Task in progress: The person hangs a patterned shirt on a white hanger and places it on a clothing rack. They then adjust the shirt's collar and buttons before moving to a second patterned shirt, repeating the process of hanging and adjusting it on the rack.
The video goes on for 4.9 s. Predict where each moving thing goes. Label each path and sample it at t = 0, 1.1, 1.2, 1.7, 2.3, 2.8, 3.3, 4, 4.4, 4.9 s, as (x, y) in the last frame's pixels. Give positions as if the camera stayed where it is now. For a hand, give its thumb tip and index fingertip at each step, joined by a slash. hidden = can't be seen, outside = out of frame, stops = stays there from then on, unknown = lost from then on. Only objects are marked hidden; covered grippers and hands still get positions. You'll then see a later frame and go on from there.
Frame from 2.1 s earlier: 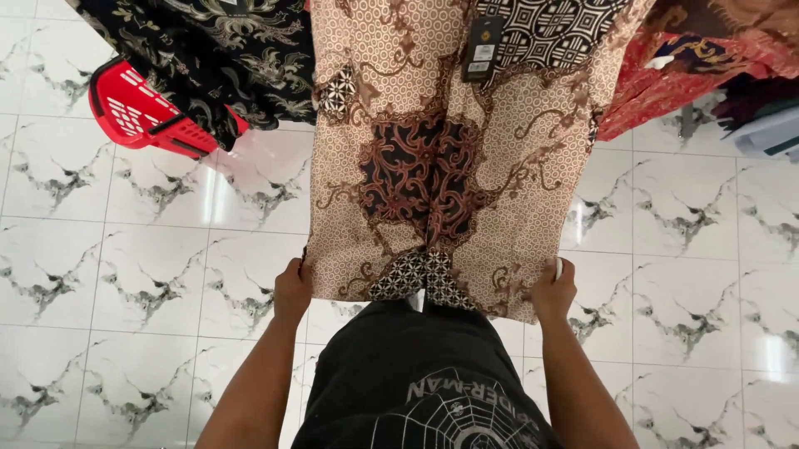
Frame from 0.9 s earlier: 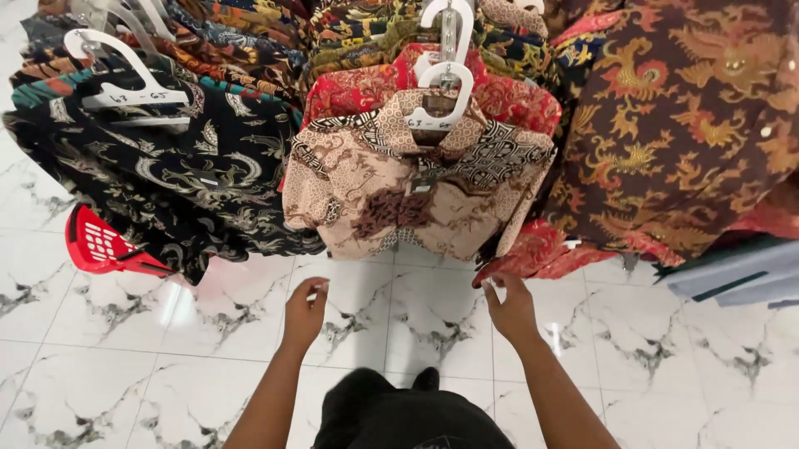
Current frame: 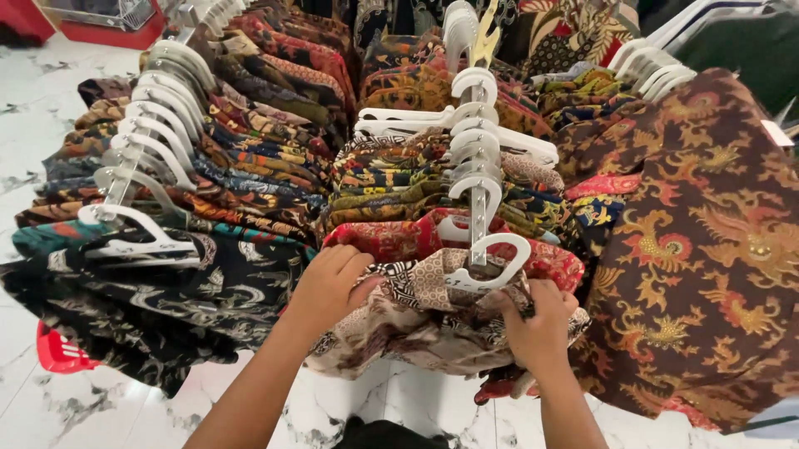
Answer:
beige batik shirt on a labelled hanger: (431, 318) (427, 309) (427, 306) (427, 306) (429, 304) (432, 301) (428, 303) (425, 286) stops
white plastic hanger: (464, 135) (464, 135) (464, 135) (464, 129) (464, 126) (583, 87) (739, 228) (459, 294) (462, 282) (466, 281)
left hand: (383, 279)/(374, 263) (376, 253)/(361, 227) (390, 239)/(375, 207) (415, 219)/(420, 184) (412, 220)/(417, 185) (408, 224)/(410, 188) (380, 232)/(386, 199) (397, 285)/(406, 270) (404, 300)/(402, 298) (779, 293)/(782, 284)
right hand: (493, 292)/(519, 302) (479, 257)/(501, 253) (518, 227)/(522, 223) (502, 145)/(506, 128) (519, 134)/(514, 127) (589, 89)/(601, 65) (686, 226)/(708, 204) (477, 300)/(489, 289) (515, 302)/(533, 269) outside

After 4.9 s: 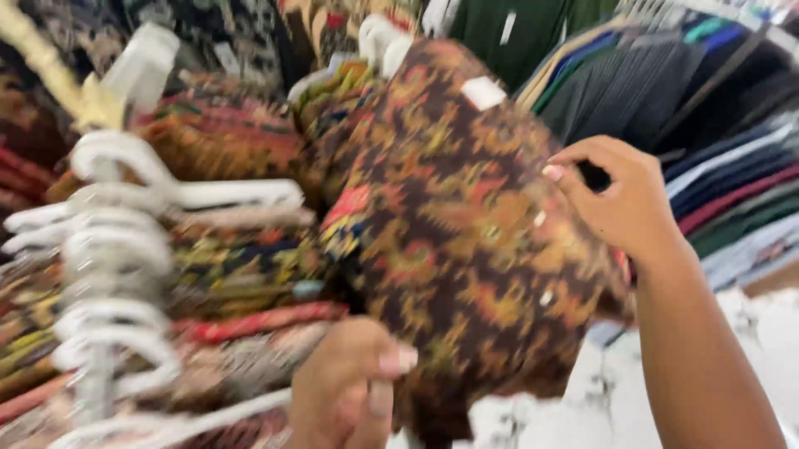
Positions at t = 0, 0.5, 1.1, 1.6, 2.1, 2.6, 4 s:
brown shirt with gold and red phoenix pattern: (474, 237) (450, 233) (460, 225) (494, 204) (563, 264) outside outside
left hand: (374, 393)/(397, 362) (409, 74)/(389, 64) (425, 58)/(403, 66) (464, 56)/(440, 47) (606, 223)/(593, 203) unknown
right hand: (552, 166)/(556, 166) (523, 102)/(517, 98) (510, 99)/(510, 99) (593, 28)/(578, 13) unknown

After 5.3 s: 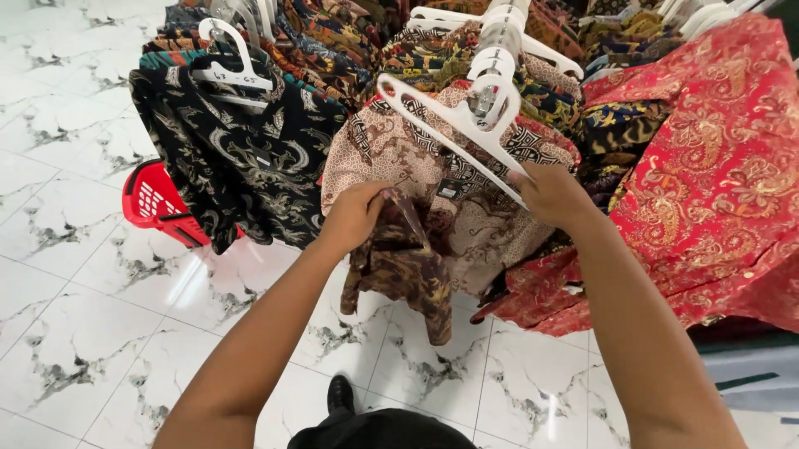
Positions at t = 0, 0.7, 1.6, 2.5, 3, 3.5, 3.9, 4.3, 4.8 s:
white plastic hanger: (464, 132) (473, 298) (468, 291) (456, 284) (434, 250) (438, 236) (431, 210) (410, 189) (468, 206)
brown shirt with gold and red phoenix pattern: (402, 264) (397, 246) (404, 257) (411, 265) (410, 285) (410, 246) (419, 226) (433, 241) (473, 259)
left hand: (381, 196)/(394, 186) (393, 179)/(395, 165) (399, 189)/(408, 169) (412, 239)/(438, 237) (413, 225)/(410, 217) (420, 210)/(417, 192) (412, 190)/(408, 182) (385, 173)/(382, 158) (425, 195)/(409, 183)
right hand: (517, 176)/(523, 193) (522, 351)/(495, 334) (507, 347)/(481, 331) (476, 323)/(452, 309) (476, 300)/(448, 294) (428, 243)/(447, 242) (462, 245)/(466, 240) (520, 264)/(509, 255) (549, 248)/(553, 275)

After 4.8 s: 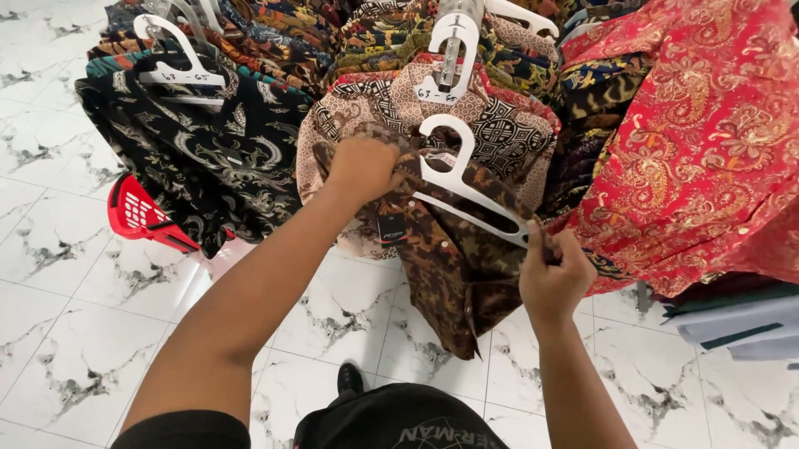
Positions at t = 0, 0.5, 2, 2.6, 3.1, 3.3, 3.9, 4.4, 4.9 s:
white plastic hanger: (447, 187) (478, 203) (471, 226) (455, 164) (437, 130) (433, 141) stops
brown shirt with gold and red phoenix pattern: (456, 243) (484, 247) (424, 268) (413, 245) (413, 202) (414, 203) (422, 201) (425, 205) (428, 192)
left hand: (401, 180)/(384, 169) (444, 209)/(425, 207) (321, 192)/(340, 176) (377, 170)/(371, 158) (361, 138)/(354, 134) (359, 148)/(347, 144) (312, 200)/(308, 201) (281, 253)/(277, 241) (306, 266)/(308, 261)
right hand: (532, 225)/(538, 253) (438, 269)/(458, 264) (509, 252)/(519, 243) (472, 183)/(510, 205) (460, 140)/(493, 151) (455, 147)/(481, 142) (517, 206)/(525, 201) (477, 252)/(510, 257) (404, 198)/(420, 209)

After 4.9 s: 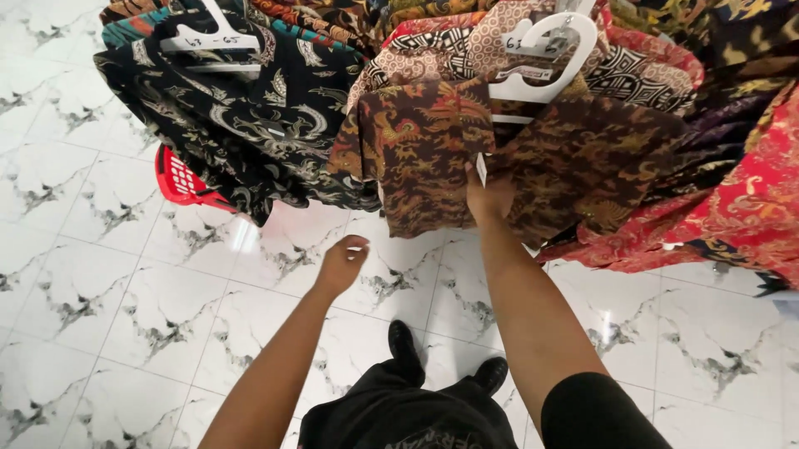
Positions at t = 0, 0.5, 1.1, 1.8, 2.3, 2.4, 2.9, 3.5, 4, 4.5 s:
brown shirt with gold and red phoenix pattern: (499, 162) (495, 164) (506, 182) (512, 183) (506, 185) (506, 186) (512, 188) (515, 186) (518, 189) (523, 196)
left hand: (364, 251)/(365, 244) (440, 245)/(439, 239) (482, 236)/(466, 229) (485, 274)/(483, 269) (477, 279)/(479, 276) (488, 277)/(491, 274) (502, 276)/(497, 265) (502, 279)/(503, 274) (507, 288)/(510, 281) (527, 277)/(540, 278)
right hand: (471, 171)/(489, 182) (488, 226)/(488, 227) (510, 279)/(507, 279) (521, 282)/(524, 283) (510, 288)/(512, 289) (507, 287)/(508, 287) (506, 286)/(513, 281) (503, 286)/(519, 280) (518, 286)/(527, 284) (540, 288)/(547, 284)

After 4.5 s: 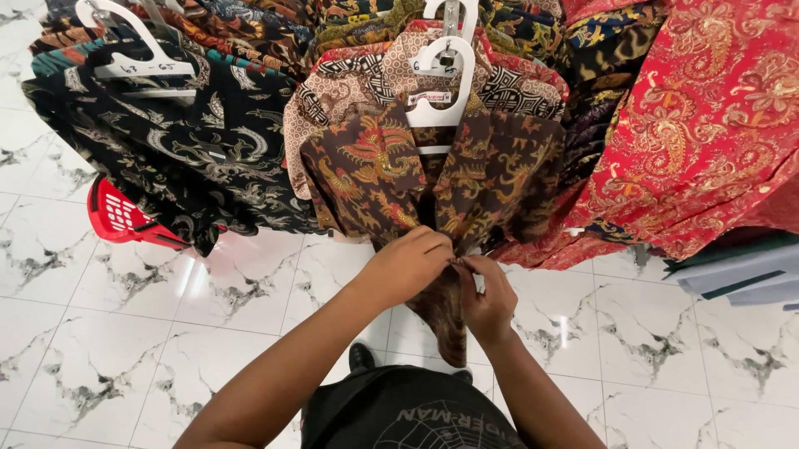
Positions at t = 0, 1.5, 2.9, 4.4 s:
left hand: (444, 255)/(455, 255) (432, 272)/(433, 273) (452, 279)/(448, 279) (449, 221)/(455, 211)
right hand: (458, 266)/(463, 262) (441, 277)/(439, 273) (446, 239)/(459, 245) (500, 235)/(495, 236)

